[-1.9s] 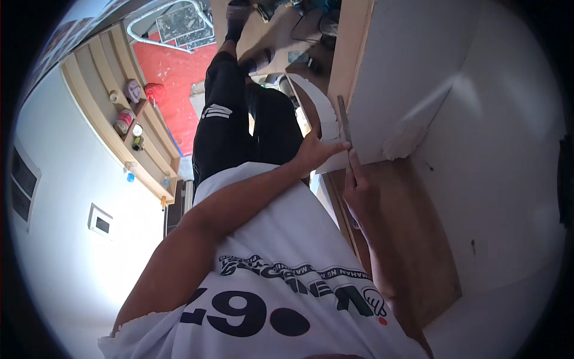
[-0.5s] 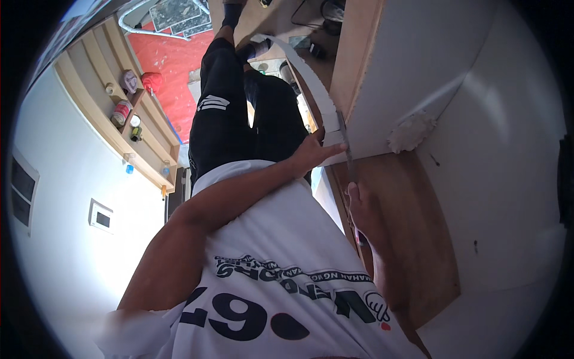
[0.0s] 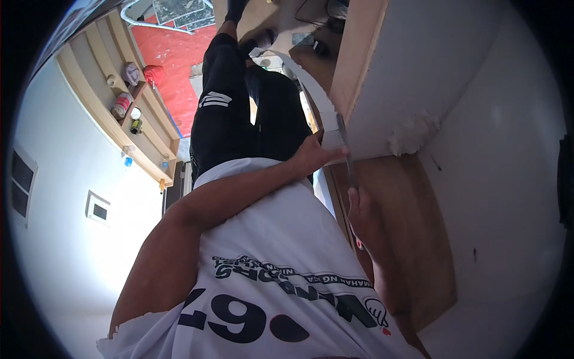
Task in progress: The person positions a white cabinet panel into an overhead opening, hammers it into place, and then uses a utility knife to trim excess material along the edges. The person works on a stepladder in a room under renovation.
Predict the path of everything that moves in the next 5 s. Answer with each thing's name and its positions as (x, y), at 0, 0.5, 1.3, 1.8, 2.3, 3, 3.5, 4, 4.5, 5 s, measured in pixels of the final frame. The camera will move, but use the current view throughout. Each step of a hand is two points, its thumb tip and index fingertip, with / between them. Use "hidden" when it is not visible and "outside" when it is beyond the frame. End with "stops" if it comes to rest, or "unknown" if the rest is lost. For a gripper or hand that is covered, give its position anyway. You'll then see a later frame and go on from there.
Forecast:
metal file with red and black handle: (351, 175) (339, 164) (339, 167) (342, 183) (346, 182) (339, 185) (360, 155) (350, 184) (341, 185) (340, 182)
long white laminate strip: (312, 88) (308, 91) (299, 94) (299, 95) (309, 102) (307, 108) (308, 100) (306, 110) stops
left hand: (346, 152)/(332, 139) (338, 140)/(331, 135) (340, 152)/(331, 145) (341, 164)/(334, 155) (335, 160)/(330, 149) (333, 163)/(330, 156) (312, 114)/(300, 119) (330, 157)/(310, 138) (342, 170)/(325, 139) (336, 170)/(323, 149)
right hand: (352, 189)/(352, 197) (339, 173)/(341, 180) (337, 170)/(339, 178) (343, 190)/(345, 198) (349, 186)/(349, 192) (341, 187)/(343, 200) (360, 162)/(360, 169) (353, 191)/(352, 170) (347, 207)/(347, 185) (346, 209)/(345, 185)

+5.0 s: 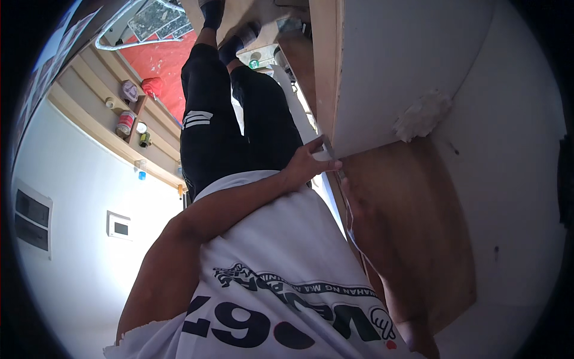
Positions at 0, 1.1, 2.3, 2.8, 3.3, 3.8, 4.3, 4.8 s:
metal file with red and black handle: (343, 180) (343, 177) (342, 184) (347, 185) (356, 200) (381, 153) (413, 57) (407, 39)
long white laminate strip: (298, 103) (298, 107) (298, 104) (299, 103) (298, 98) (280, 78) (287, 31) hidden
left hand: (339, 165)/(324, 141) (341, 162)/(328, 140) (336, 164)/(332, 170) (336, 170)/(333, 169) (325, 144)/(327, 151) (300, 107)/(298, 105) (292, 62)/(278, 45) unknown
right hand: (353, 208)/(348, 182) (357, 202)/(349, 179) (350, 195)/(345, 175) (355, 205)/(348, 184) (357, 205)/(357, 181) (383, 186)/(385, 163) (393, 71)/(397, 61) (391, 39)/(391, 41)

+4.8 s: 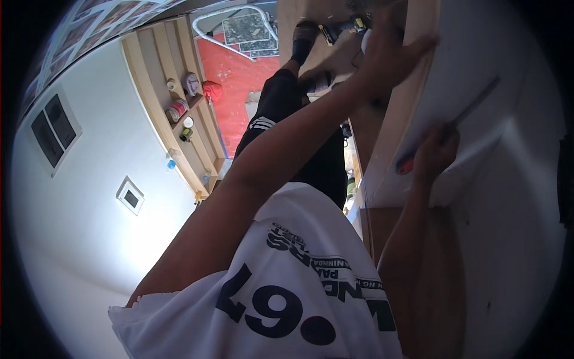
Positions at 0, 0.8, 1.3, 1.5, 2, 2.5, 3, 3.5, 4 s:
metal file with red and black handle: (451, 125) (450, 131) (446, 136) (449, 135) (354, 142) (374, 144) (351, 133) (273, 116) (265, 116)
left hand: (433, 34)/(402, 0) (453, 50)/(426, 3) (453, 60)/(468, 47) (441, 63)/(471, 53) (454, 71)/(474, 71) (470, 103)/(493, 91) (464, 102)/(480, 104) (377, 183)/(387, 187) (382, 190)/(391, 190)
right hand: (441, 122)/(440, 124) (453, 131)/(444, 126) (445, 136)/(445, 126) (453, 139)/(453, 129) (347, 140)/(350, 139) (375, 144)/(375, 144) (355, 131)/(356, 122) (279, 116)/(271, 109) (272, 124)/(278, 115)

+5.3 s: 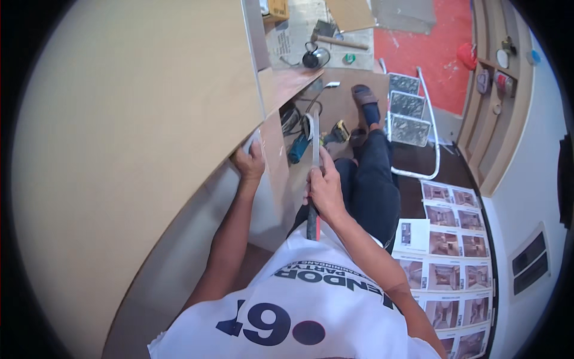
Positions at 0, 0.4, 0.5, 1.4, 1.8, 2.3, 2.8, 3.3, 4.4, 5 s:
metal file with red and black handle: (316, 169) (275, 186) (259, 184) (234, 174) (235, 181) (239, 183) (255, 176) (246, 175) (243, 178) (251, 167)
left hand: (257, 140)/(241, 130) (250, 127)/(237, 117) (248, 123)/(235, 113) (259, 141)/(258, 128) (254, 139)/(259, 132) (248, 144)/(250, 139) (258, 138)/(258, 142) (260, 145)/(258, 144) (250, 155)/(258, 156) (257, 149)/(260, 153)
right hand: (314, 169)/(318, 148) (272, 182)/(281, 157) (258, 180)/(268, 153) (236, 165)/(252, 145) (236, 173)/(254, 147) (240, 175)/(252, 149) (257, 161)/(261, 142) (249, 168)/(257, 146) (241, 177)/(256, 155) (247, 168)/(254, 150)

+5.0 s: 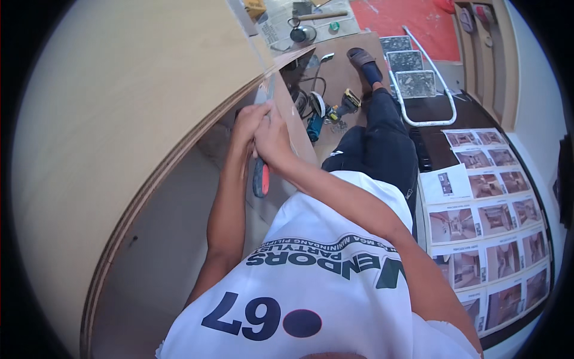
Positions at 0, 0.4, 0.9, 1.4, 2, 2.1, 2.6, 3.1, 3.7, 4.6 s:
metal file with red and black handle: (265, 130) (272, 140) (261, 151) (271, 134) (253, 171) (252, 185) (363, 133) (337, 130) (361, 125) (268, 151)
crumpled white rag: (213, 142) (213, 142) (213, 142) (213, 142) (213, 142) (213, 142) (213, 142) (237, 123) (279, 153) (219, 142)
left hand: (267, 112)/(271, 117) (271, 121)/(272, 128) (263, 132)/(265, 134) (271, 114)/(274, 120) (247, 145)/(248, 149) (240, 156)/(242, 157) (244, 115)/(222, 112) (243, 128)/(228, 121) (299, 143)/(262, 135) (250, 117)/(250, 112)
right hand: (259, 127)/(264, 113) (268, 136)/(266, 124) (264, 133)/(263, 121) (264, 130)/(264, 117) (249, 161)/(242, 149) (247, 176)/(242, 157) (361, 132)/(364, 112) (333, 128)/(334, 109) (356, 116)/(356, 103) (267, 140)/(272, 121)

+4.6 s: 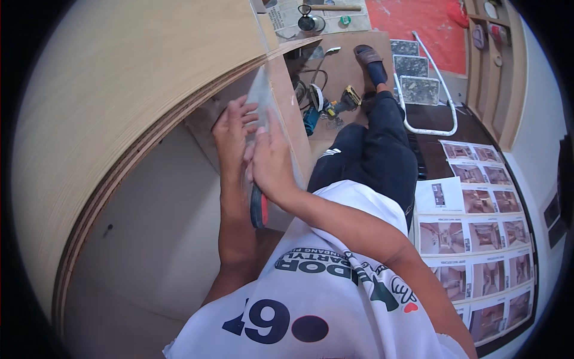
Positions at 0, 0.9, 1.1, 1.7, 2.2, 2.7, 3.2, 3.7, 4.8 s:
metal file with red and black handle: (261, 144) (275, 148) (281, 155) (285, 177) (283, 197) (293, 187) (284, 197) (280, 193) (264, 150)
left hand: (245, 103)/(245, 98) (246, 97)/(230, 85) stops
right hand: (261, 131)/(269, 110) (273, 134)/(281, 119) (277, 142)/(286, 127) (286, 162)/(293, 149) (287, 178)/(291, 166) (292, 179)/(299, 165) (285, 177)/(286, 170) (285, 175)/(291, 161) (261, 139)/(274, 119)

